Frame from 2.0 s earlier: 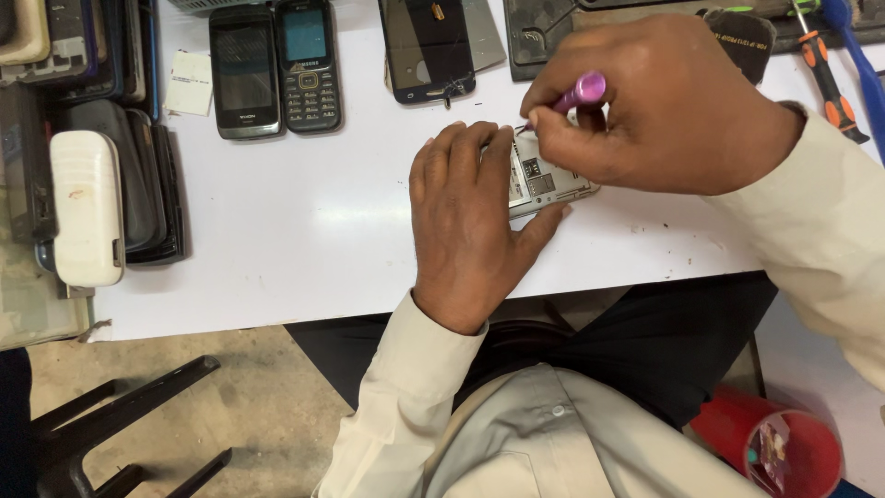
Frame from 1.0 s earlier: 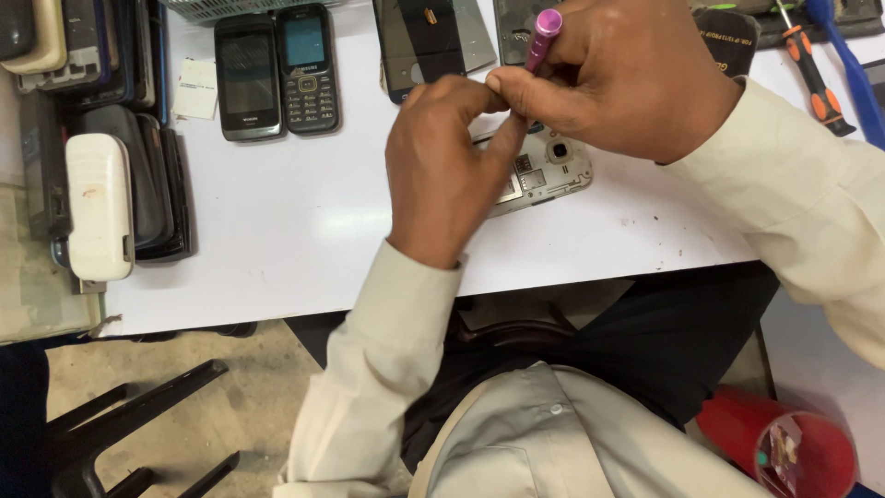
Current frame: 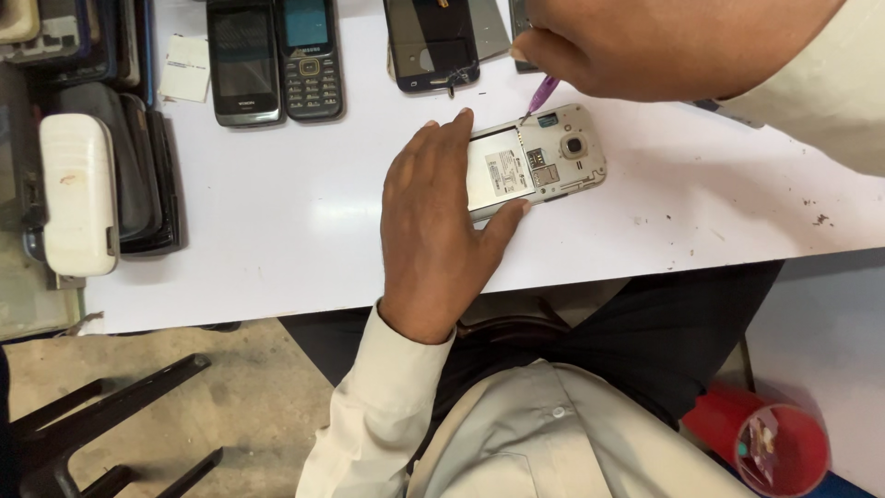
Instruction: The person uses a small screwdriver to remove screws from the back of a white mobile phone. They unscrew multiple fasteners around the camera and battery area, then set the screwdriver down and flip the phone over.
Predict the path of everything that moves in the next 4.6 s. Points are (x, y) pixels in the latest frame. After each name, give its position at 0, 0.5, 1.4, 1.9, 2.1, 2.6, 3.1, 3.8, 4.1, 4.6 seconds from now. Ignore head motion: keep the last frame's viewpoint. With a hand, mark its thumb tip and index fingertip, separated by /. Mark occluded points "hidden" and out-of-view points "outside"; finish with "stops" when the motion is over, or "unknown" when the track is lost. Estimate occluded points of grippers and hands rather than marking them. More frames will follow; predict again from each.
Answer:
purple precision screwdriver: (556, 75) (535, 90) (535, 87) (534, 91) (531, 91) (531, 93) (534, 92) (533, 96) hidden hidden
left hand: (520, 206)/(464, 115) (508, 204)/(457, 133) (505, 202)/(464, 144) stops
right hand: (526, 59)/(558, 46) (551, 99)/(559, 65) (549, 106)/(541, 66) (544, 109)/(546, 68) (561, 107)/(549, 65) (556, 105)/(553, 68) (540, 111)/(545, 62) (540, 76)/(553, 63) (584, 96)/(590, 79) (575, 114)/(567, 82)

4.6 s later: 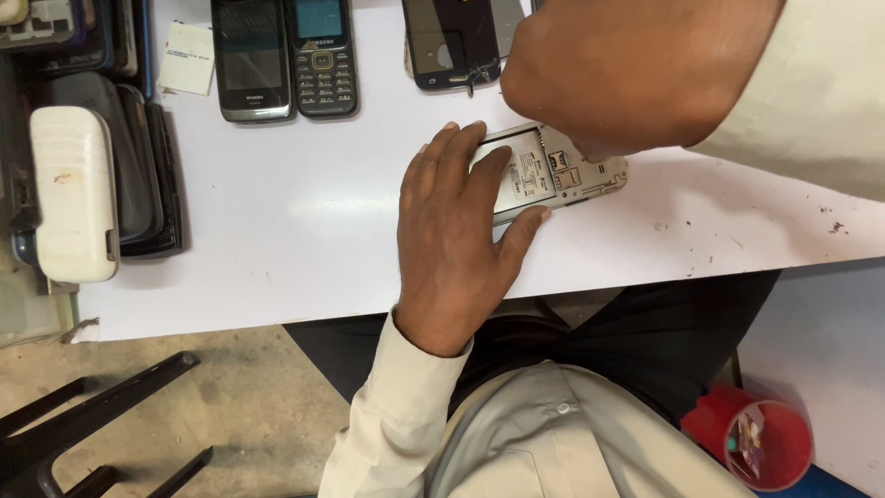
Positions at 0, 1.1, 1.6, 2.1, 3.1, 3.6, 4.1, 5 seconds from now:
purple precision screwdriver: hidden (594, 7) (588, 9) (593, 10) (696, 156) (630, 145) (626, 150) (633, 184)
right hand: (616, 123)/(611, 90) (583, 29)/(570, 4) (576, 30)/(565, 6) (592, 26)/(596, 18) (649, 168)/(651, 152) (595, 167)/(591, 150) (601, 165)/(596, 144) (619, 188)/(589, 159)

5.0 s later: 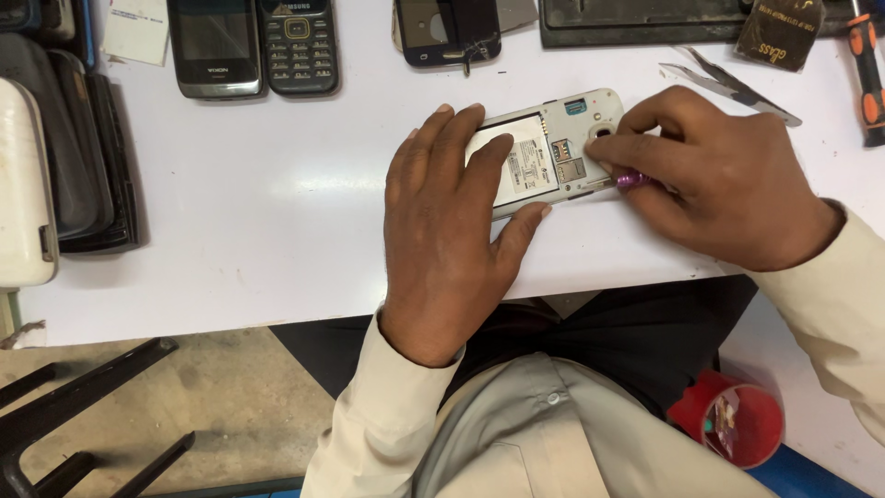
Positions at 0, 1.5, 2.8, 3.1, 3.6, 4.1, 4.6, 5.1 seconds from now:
purple precision screwdriver: (644, 178) (715, 124) (729, 119) (722, 120) (707, 123) (698, 118) (665, 121) (655, 128)
left hand: (538, 207)/(499, 141) (544, 211)/(509, 147) (553, 211)/(517, 144) (552, 212)/(516, 144) (550, 213)/(512, 147) (549, 216)/(511, 149) stops
right hand: (627, 182)/(597, 150) (692, 141)/(704, 101) (698, 136)/(711, 114) (686, 133)/(699, 113) (664, 138)/(680, 113) (651, 137)/(702, 141) (629, 139)/(677, 116) (646, 118)/(708, 103)

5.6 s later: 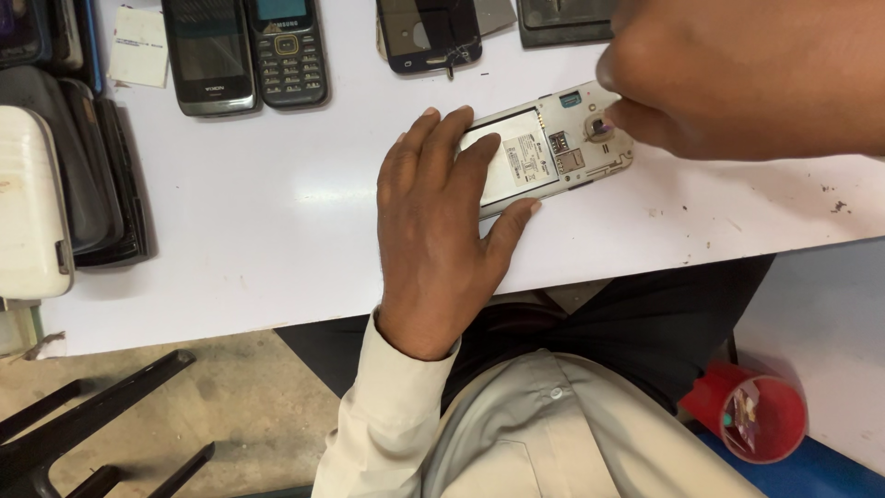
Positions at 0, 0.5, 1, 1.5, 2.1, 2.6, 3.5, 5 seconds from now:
right hand: (632, 108)/(676, 76) (646, 106)/(658, 72) (640, 107)/(667, 73) (658, 109)/(696, 86) (660, 111)/(681, 88) (647, 110)/(680, 88) (661, 116)/(702, 93) (675, 117)/(703, 103)

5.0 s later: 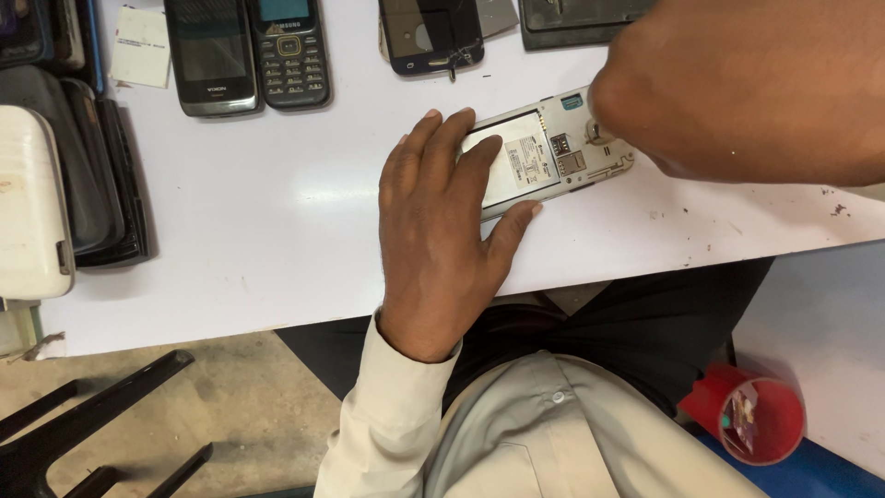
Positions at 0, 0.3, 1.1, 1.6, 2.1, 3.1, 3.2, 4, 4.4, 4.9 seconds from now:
purple precision screwdriver: (628, 120) (626, 121) (594, 42) outside outside (678, 2) (685, 67) (651, 86) (667, 106) (651, 121)
right hand: (679, 122)/(706, 108) (661, 120)/(676, 96) unknown

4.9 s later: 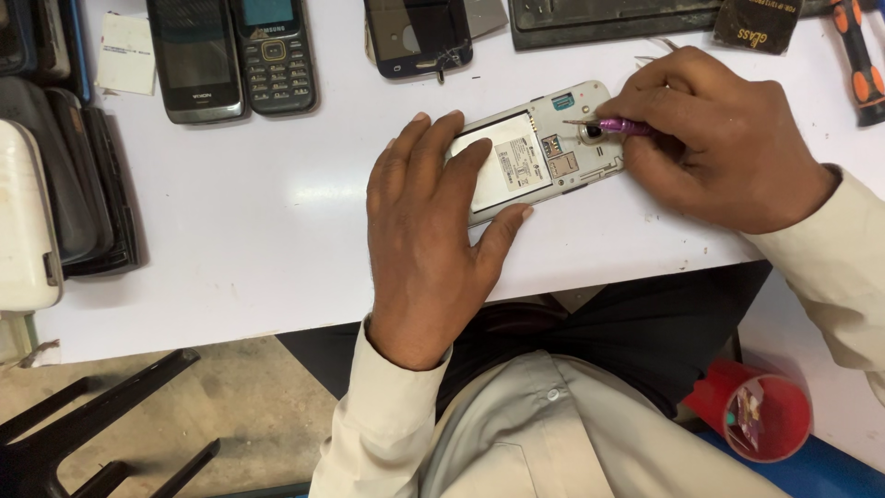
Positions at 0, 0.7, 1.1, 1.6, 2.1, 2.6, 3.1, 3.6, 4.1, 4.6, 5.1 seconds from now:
purple precision screwdriver: (636, 127) (731, 76) (819, 47) outside (698, 21) (689, 18) (689, 25) (693, 23) (690, 18) (687, 39) (665, 57)
left hand: (521, 209)/(478, 147) (522, 213)/(475, 140) (564, 209)/(519, 105) (641, 58)/outside (596, 99)/(639, 28) (587, 101)/(620, 32) (593, 101)/(620, 43) (593, 98)/(622, 47) (590, 105)/(619, 50) (590, 107)/(621, 51) (638, 103)/(634, 80)
right hand: (630, 139)/(613, 111) (708, 88)/(729, 44) (775, 89)/(787, 37) outside (662, 32)/(662, 45) (649, 36)/(648, 46) (658, 32)/(651, 45) (671, 28)/(656, 43) (673, 27)/(652, 38) (656, 70)/(650, 58) (620, 85)/(652, 71)

